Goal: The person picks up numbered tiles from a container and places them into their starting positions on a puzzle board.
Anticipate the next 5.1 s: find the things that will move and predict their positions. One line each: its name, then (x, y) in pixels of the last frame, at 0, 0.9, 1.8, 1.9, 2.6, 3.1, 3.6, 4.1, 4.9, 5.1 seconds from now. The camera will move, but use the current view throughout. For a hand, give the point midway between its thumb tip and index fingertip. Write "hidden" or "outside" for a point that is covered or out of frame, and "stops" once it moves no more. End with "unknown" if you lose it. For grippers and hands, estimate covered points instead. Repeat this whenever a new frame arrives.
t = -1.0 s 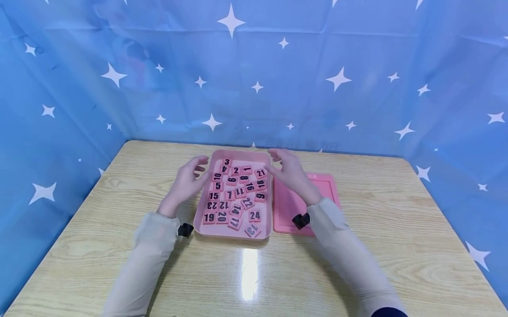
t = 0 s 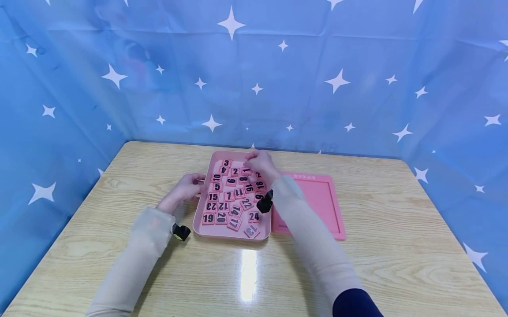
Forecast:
pink number 1 tile: (247, 171) (245, 170) (245, 170) (245, 170) (245, 162) (261, 160) (281, 171) (286, 182) stops
right hand: (251, 161) (254, 171) (253, 171) (253, 172) (250, 166) (269, 163) (287, 175) (296, 186) (291, 191) (293, 190)

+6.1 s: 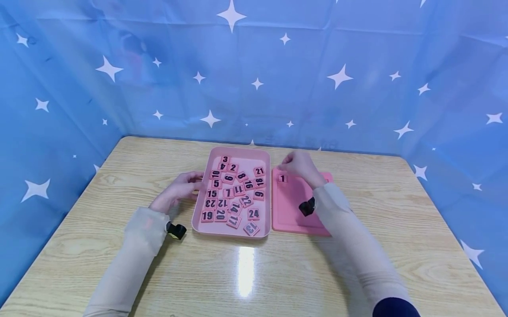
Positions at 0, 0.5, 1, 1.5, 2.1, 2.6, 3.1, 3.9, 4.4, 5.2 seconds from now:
pink number 2 tile: (233, 167) (233, 167) (233, 167) (233, 167) (233, 167) (233, 166) (234, 164) (251, 157) (279, 164) (295, 179)
right hand: (286, 168) (251, 149) (241, 155) (241, 162) (241, 166) (240, 168) (242, 168) (258, 159) (286, 165) (304, 180)

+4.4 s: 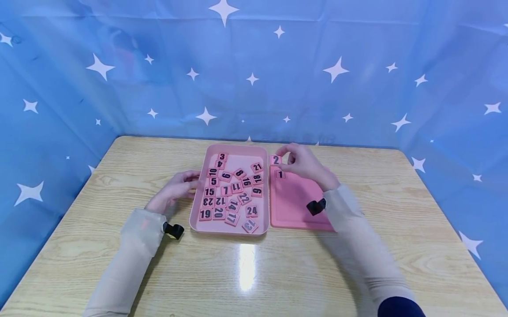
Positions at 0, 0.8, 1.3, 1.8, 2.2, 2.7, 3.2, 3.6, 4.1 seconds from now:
pink number 2 tile: (275, 160) (292, 175) stops
right hand: (283, 161) (301, 176) (300, 177) (299, 175) (275, 150) (240, 145) (230, 153) (231, 156) (232, 159)

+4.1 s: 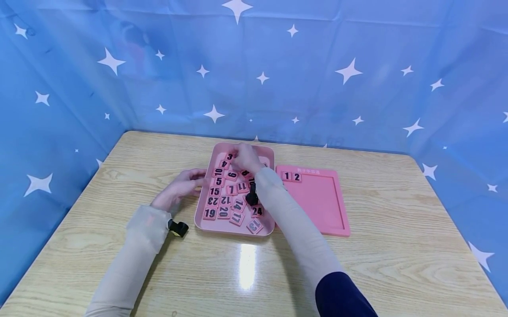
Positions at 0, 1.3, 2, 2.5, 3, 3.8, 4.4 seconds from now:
pink number 3 tile: (229, 157) (238, 156) (276, 151) (307, 170) (309, 177) stops
right hand: (239, 159) (242, 160) (284, 153) (315, 171) (318, 178) (309, 168) (253, 149)

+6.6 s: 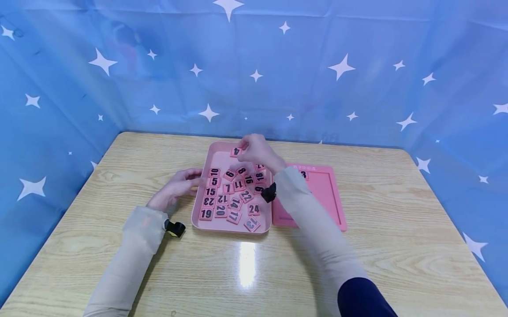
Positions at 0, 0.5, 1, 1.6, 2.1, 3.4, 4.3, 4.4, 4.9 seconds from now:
pink number 4 tile: (237, 151) (277, 154) (309, 173) (317, 185) (317, 187) (318, 189) (315, 177) stops
right hand: (245, 154) (285, 157) (318, 175) (325, 188) (325, 187) (327, 190) (324, 178) stops

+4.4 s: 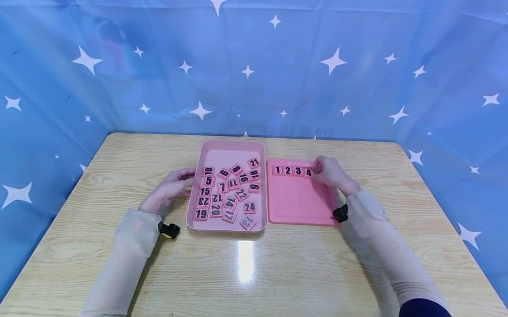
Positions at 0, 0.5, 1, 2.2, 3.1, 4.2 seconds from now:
pink number 5 tile: (209, 180) (209, 180) (209, 180) (209, 180) (208, 174) (315, 162)
right hand: (319, 174) (318, 172) (269, 150) (217, 181) (215, 177) (326, 164)

